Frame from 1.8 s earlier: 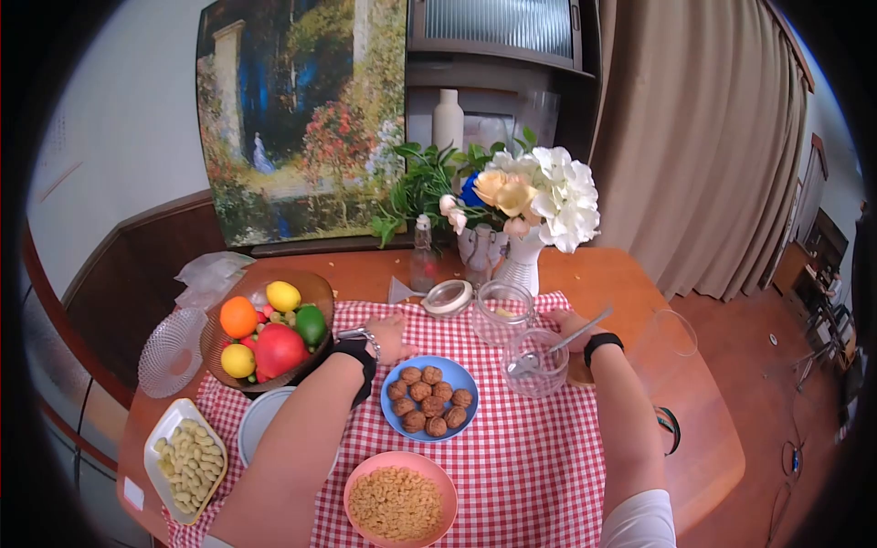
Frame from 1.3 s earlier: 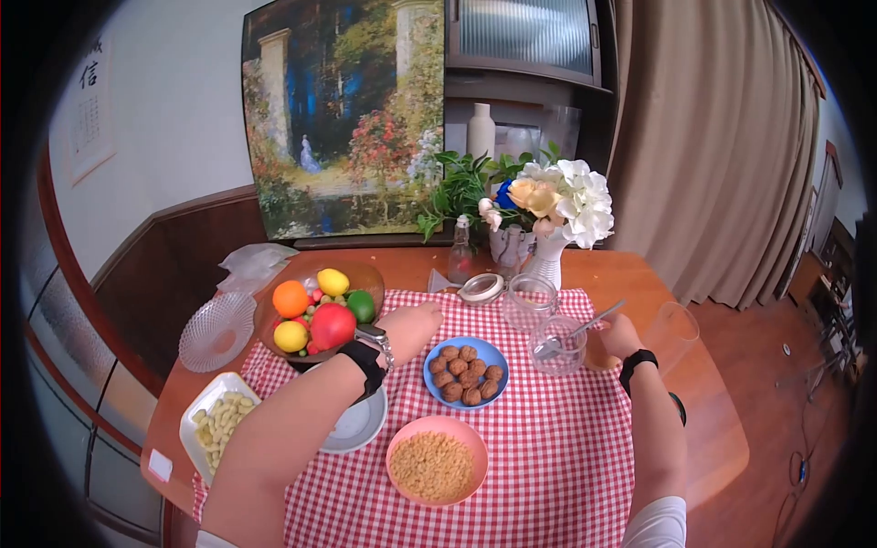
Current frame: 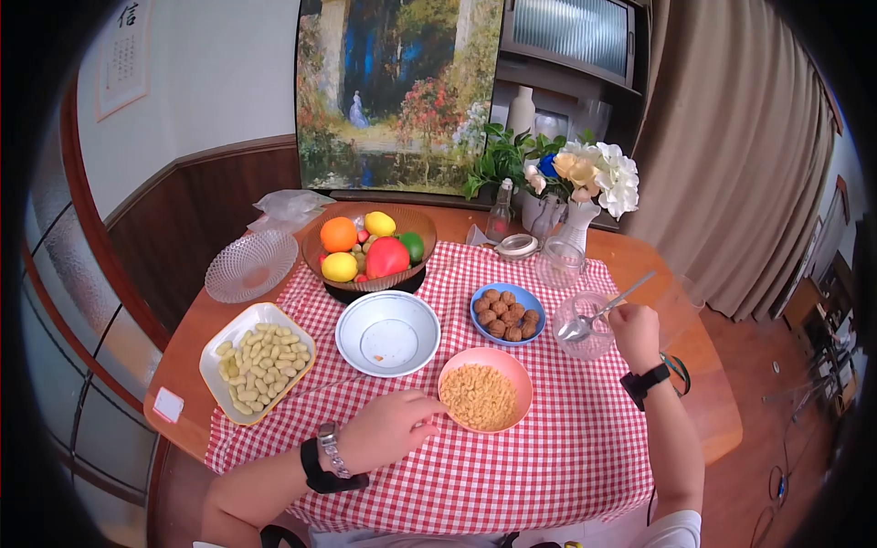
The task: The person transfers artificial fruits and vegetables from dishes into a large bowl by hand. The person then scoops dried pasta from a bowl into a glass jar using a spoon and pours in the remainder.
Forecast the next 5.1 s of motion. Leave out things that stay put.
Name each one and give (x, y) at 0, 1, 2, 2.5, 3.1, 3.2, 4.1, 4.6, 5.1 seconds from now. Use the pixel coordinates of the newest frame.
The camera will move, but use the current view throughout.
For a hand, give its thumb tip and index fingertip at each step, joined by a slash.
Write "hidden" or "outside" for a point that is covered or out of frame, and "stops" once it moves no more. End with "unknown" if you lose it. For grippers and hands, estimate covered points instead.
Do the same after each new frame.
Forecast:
clear round glass jar: (585, 326) (458, 476) stops
long metal spoon: (607, 307) (482, 422) (576, 359) (568, 363) (549, 367) (546, 368) (540, 371) (537, 386) (517, 416)
left hand: (433, 432)/(446, 412) (428, 518)/(461, 427) (420, 503)/(463, 427) (415, 505)/(462, 425) (412, 507)/(461, 426) unknown
right hand: (613, 311)/(617, 320) (478, 431)/(484, 423) (591, 339)/(579, 353) (585, 344)/(574, 356) (572, 341)/(560, 355) (568, 344)/(556, 357) (566, 350)/(551, 359) (570, 350)/(553, 361) (539, 381)/(524, 395)

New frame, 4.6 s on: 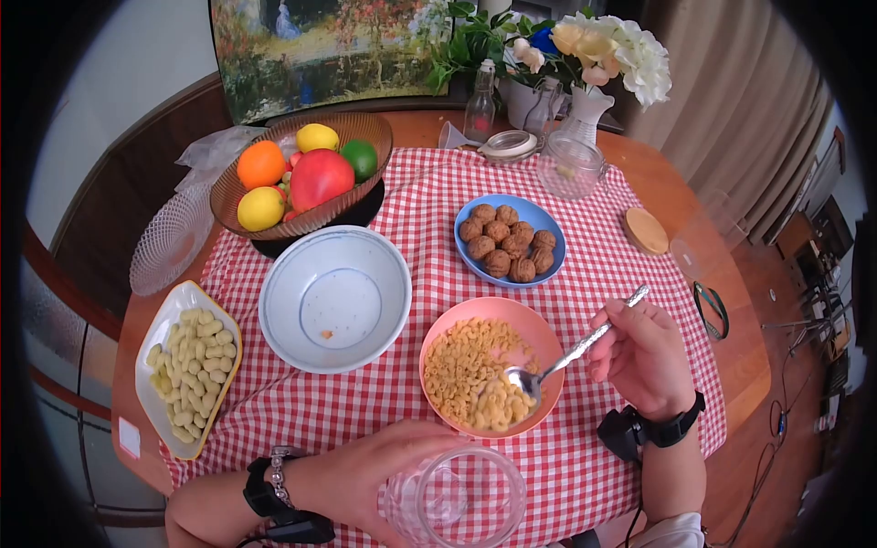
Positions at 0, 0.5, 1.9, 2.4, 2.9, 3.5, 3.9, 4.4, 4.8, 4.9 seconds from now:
long metal spoon: (570, 356) (549, 420) (610, 319) (590, 325) (555, 339) (554, 339) (561, 351) (567, 409) (559, 425) (562, 433)
right hand: (620, 301)/(596, 321) (586, 368)/(561, 390) (670, 280)/(645, 298) (642, 280)/(619, 304) (598, 300)/(578, 321) (600, 300)/(577, 319) (612, 300)/(588, 321) (612, 332)/(585, 366) (600, 380)/(569, 404) (613, 388)/(579, 414)

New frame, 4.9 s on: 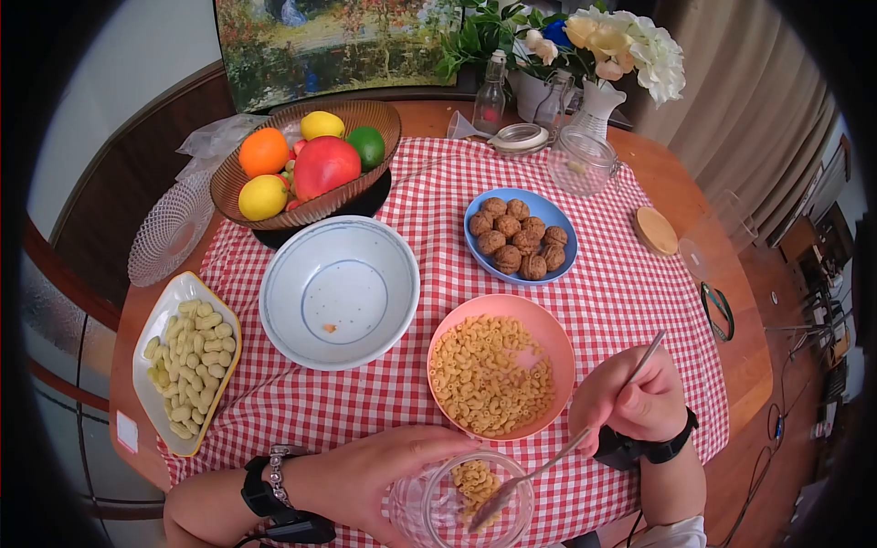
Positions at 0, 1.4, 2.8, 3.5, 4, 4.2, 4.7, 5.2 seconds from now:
long metal spoon: (575, 438) (553, 315) (567, 382) (562, 341) (560, 306) (560, 305) (564, 320) (562, 333)
right hand: (629, 393)/(592, 419) (605, 292)/(583, 302) (617, 315)/(595, 342) (639, 316)/(604, 325) (625, 289)/(593, 297) (625, 289)/(598, 297) (622, 289)/(600, 302) (613, 289)/(592, 311)

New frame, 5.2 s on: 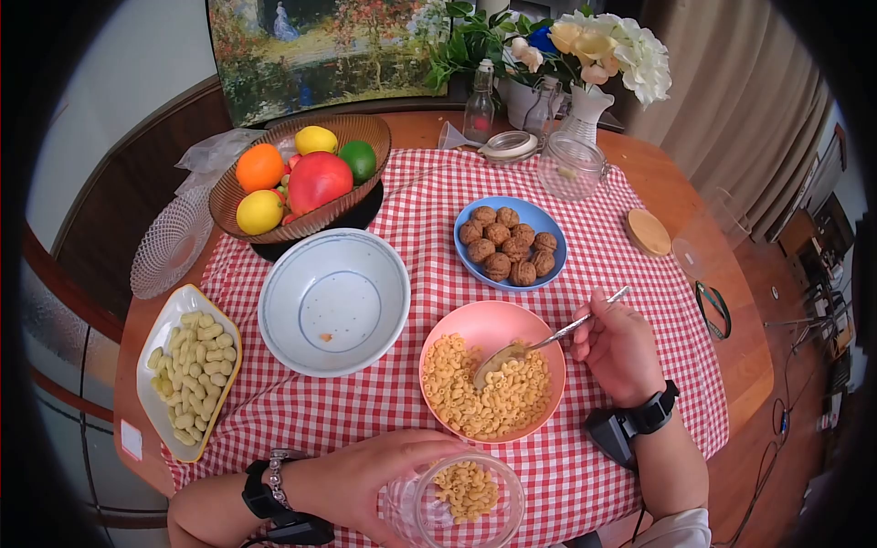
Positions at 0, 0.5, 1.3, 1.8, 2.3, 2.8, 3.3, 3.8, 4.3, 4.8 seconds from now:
long metal spoon: (552, 337) (550, 344) (556, 398) (552, 408) (551, 410) (550, 412) (549, 415) (534, 324) (534, 333) (537, 339)
right hand: (602, 291)/(581, 314) (594, 295)/(574, 320) (604, 320)/(581, 352) (601, 344)/(572, 372) unknown

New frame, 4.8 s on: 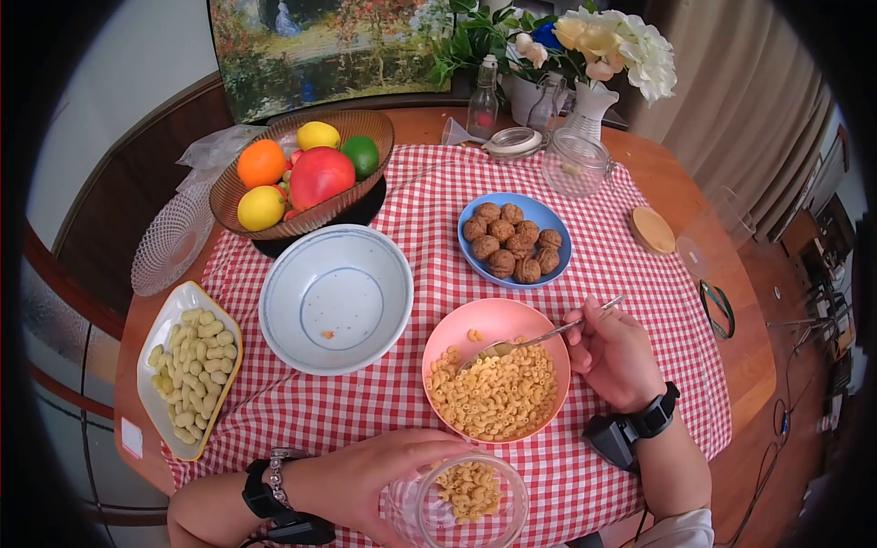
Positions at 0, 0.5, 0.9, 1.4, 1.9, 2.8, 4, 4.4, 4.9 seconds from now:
long metal spoon: (541, 337) (542, 341) (544, 349) (561, 366) (554, 418) (552, 334) (549, 349) (553, 350) (569, 396)
right hand: (596, 296)/(572, 317) (594, 296)/(572, 320) (592, 300)/(572, 321) (613, 301)/(590, 326) (600, 345)/(576, 381) (620, 291)/(593, 313) (594, 298)/(575, 322) (603, 295)/(583, 319) (621, 317)/(596, 353)

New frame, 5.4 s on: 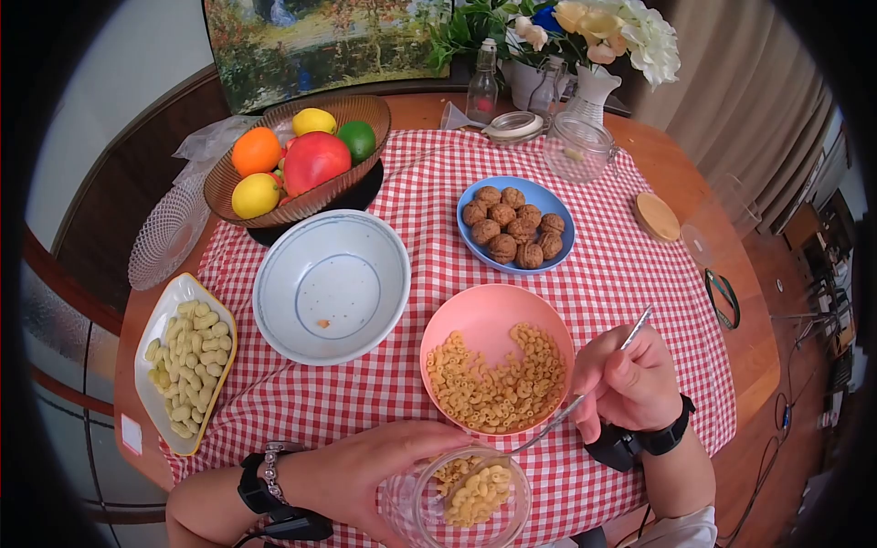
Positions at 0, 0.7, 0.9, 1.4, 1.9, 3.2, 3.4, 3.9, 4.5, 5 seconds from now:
long metal spoon: (566, 411) (541, 315) (540, 320) (537, 335) (546, 342) (568, 419) (566, 421) (579, 420) (591, 345) (577, 350)
right hand: (619, 354)/(582, 384) (607, 291)/(577, 302) (596, 295)/(566, 306) (596, 292)/(571, 314) (593, 290)/(573, 315) (612, 341)/(589, 383) (614, 340)/(589, 383) (634, 332)/(596, 376) (642, 273)/(620, 296) (614, 279)/(598, 310)

